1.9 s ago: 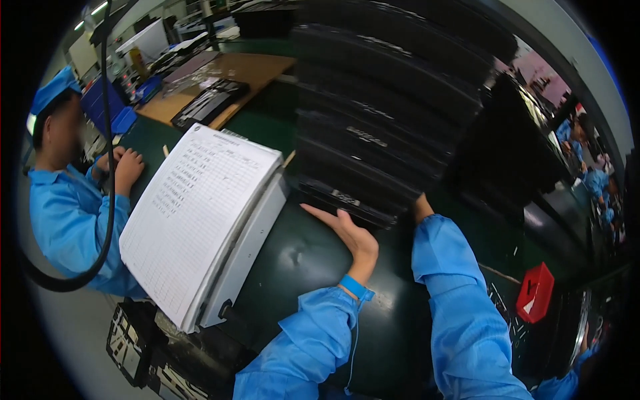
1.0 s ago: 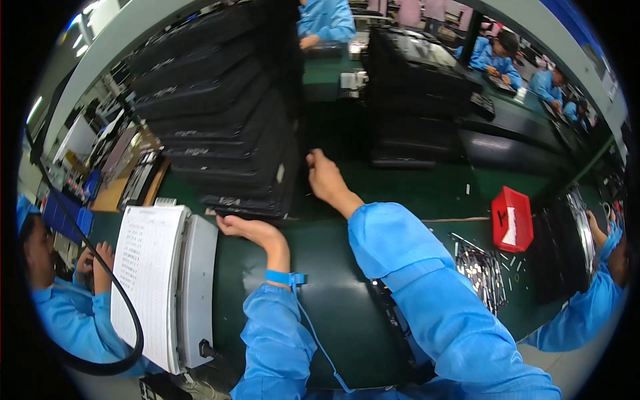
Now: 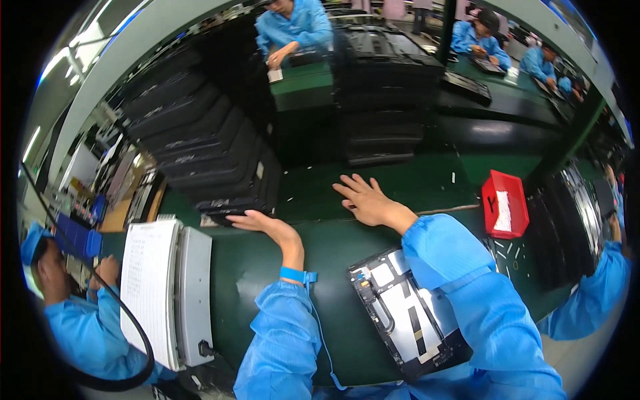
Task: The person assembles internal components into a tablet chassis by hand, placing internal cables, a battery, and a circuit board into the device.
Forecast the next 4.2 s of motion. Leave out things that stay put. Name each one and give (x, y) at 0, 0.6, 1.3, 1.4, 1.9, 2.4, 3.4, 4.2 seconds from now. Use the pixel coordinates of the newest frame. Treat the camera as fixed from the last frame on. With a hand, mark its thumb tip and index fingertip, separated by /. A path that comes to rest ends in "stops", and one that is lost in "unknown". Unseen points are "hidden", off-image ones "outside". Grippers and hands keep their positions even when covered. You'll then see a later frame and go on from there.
left hand: (246, 212)/(230, 219) (200, 217)/(205, 212) (177, 209)/(187, 194) (177, 209)/(187, 194) (173, 208)/(185, 196) (214, 220)/(211, 213) (381, 338)/(350, 315) (391, 356)/(355, 338)

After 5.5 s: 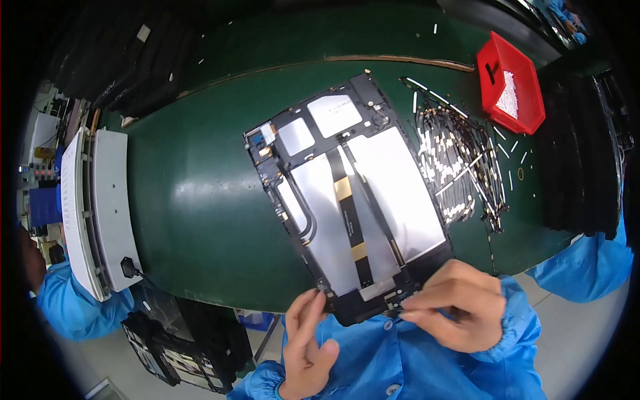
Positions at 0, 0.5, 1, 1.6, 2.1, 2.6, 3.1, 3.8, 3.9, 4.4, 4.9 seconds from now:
thin black flex cable: (385, 255) (374, 237) (363, 219) (318, 234) (327, 311) (336, 312) (335, 302) (285, 318) (300, 296) (311, 274) (339, 246)
left hand: (338, 343)/(321, 295) (314, 307)/(317, 296) (331, 293)/(316, 281) (332, 291)/(314, 280) (323, 319)/(321, 309) (330, 328)/(328, 317) (329, 313)/(324, 303) (326, 296)/(310, 288) (338, 282)/(328, 270) (332, 262)/(327, 254) (340, 232)/(345, 224)
right hand: (409, 310)/(412, 294) (356, 298)/(356, 286) (357, 294)/(354, 279) (353, 296)/(350, 281) (337, 306)/(340, 291) (345, 311)/(346, 284) (355, 322)/(333, 306) (519, 164)/(515, 134) (454, 266)/(443, 240) (366, 298)/(350, 286) (369, 303)/(353, 286)

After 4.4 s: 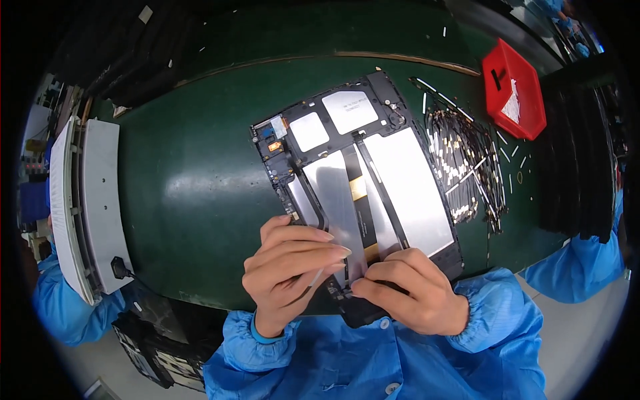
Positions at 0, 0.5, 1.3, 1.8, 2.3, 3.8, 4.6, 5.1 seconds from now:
tall stack of black tablet chassis: (120, 50) (120, 50) (120, 50) (120, 50) (120, 50) (129, 14) stops
thin black flex cable: (320, 275) (350, 247) (345, 221) (344, 214) (343, 224) stops
left hand: (341, 262)/(338, 254) (349, 231)/(356, 223) (347, 224)/(343, 205) (336, 239)/(339, 189) (175, 141)/(163, 125) (194, 75)/(125, 96) (196, 78)/(130, 86) (198, 76)/(137, 79)
right hand: (374, 299)/(359, 286) (377, 303)/(362, 287) (372, 299)/(365, 291) (357, 316)/(359, 267) (361, 299)/(344, 270) (203, 15)/(202, 19) (209, 5)/(198, 12) outside/(198, 1)

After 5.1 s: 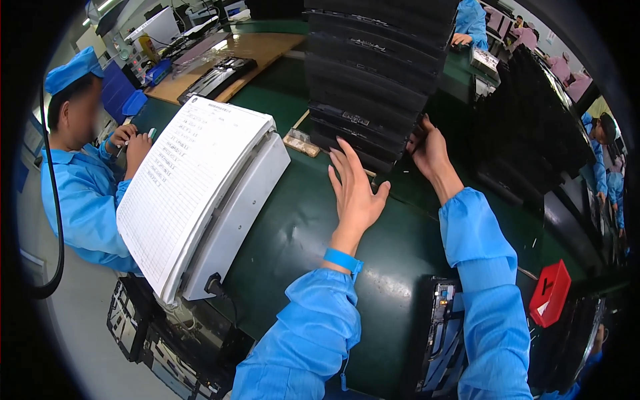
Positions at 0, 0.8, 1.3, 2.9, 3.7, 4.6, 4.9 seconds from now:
tall stack of black tablet chassis: (372, 75) (359, 77) (358, 68) (359, 47) (366, 36) stops
open tablet chassis with silver panel: (448, 338) (448, 338) (448, 338) (448, 338) (449, 338) (315, 239) (346, 257)
thin black flex cable: (441, 350) (441, 350) (441, 350) (441, 350) (441, 350) (299, 243) (330, 254)
left hand: (385, 183)/(340, 141) (398, 187)/(335, 138) (383, 159)/(324, 131) (374, 163)/(328, 124) (397, 330)/(394, 299) (276, 275)/(270, 239) (383, 358)/(387, 336)
right hand: (425, 117)/(411, 110) (411, 152)/(413, 147) (403, 133)/(400, 130) (397, 125)/(388, 125) (472, 379)/(488, 351) (520, 393)/(510, 374) (502, 377)/(503, 372)

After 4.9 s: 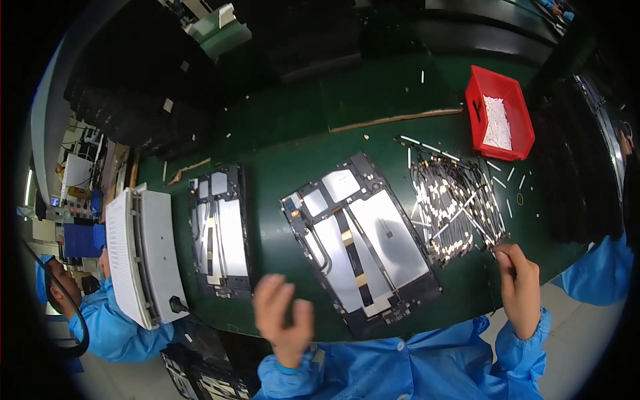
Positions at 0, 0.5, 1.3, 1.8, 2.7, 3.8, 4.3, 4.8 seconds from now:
thin black flex cable: hidden hidden (481, 273) (469, 287) (400, 309) (351, 266) stops
left hand: (304, 302)/(280, 281) (357, 304)/(314, 274) (473, 330)/(493, 317) (471, 335)/(487, 327) (376, 374)/(379, 372) (339, 313)/(333, 303) (343, 313)/(334, 302) unknown
right hand: (499, 257)/(498, 250) (486, 246)/(489, 238) (510, 291)/(511, 289) (499, 310)/(498, 308) (393, 363)/(391, 356) (362, 310)/(359, 300) (358, 310)/(356, 302) (357, 312)/(358, 303)

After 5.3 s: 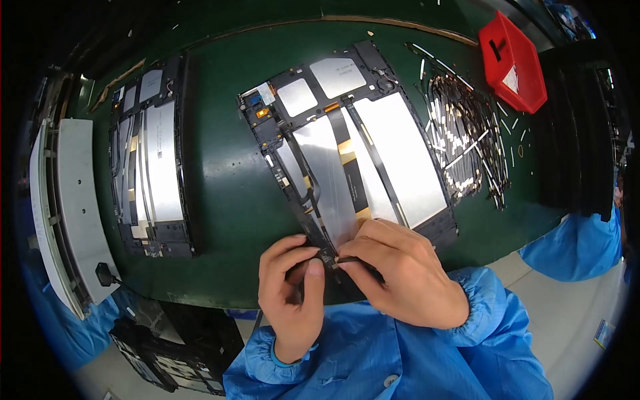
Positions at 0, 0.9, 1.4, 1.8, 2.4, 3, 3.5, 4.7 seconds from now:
thin black flex cable: (311, 200) (328, 288) (324, 276) (319, 288) (321, 306) (316, 283) (312, 261) (340, 224)
left hand: (321, 265)/(311, 249) (325, 299)/(323, 283) (322, 291)/(321, 278) (314, 287)/(312, 275) (313, 289)/(315, 268) (290, 272)/(281, 246) (332, 245)/(321, 240) (336, 216)/(337, 206)
right hand: (350, 266)/(353, 256) (344, 272)/(343, 263) (336, 277)/(339, 251) (342, 298)/(329, 284) (340, 291)/(328, 261) (348, 319)/(338, 309) (551, 102)/(553, 92) (371, 274)/(354, 257)

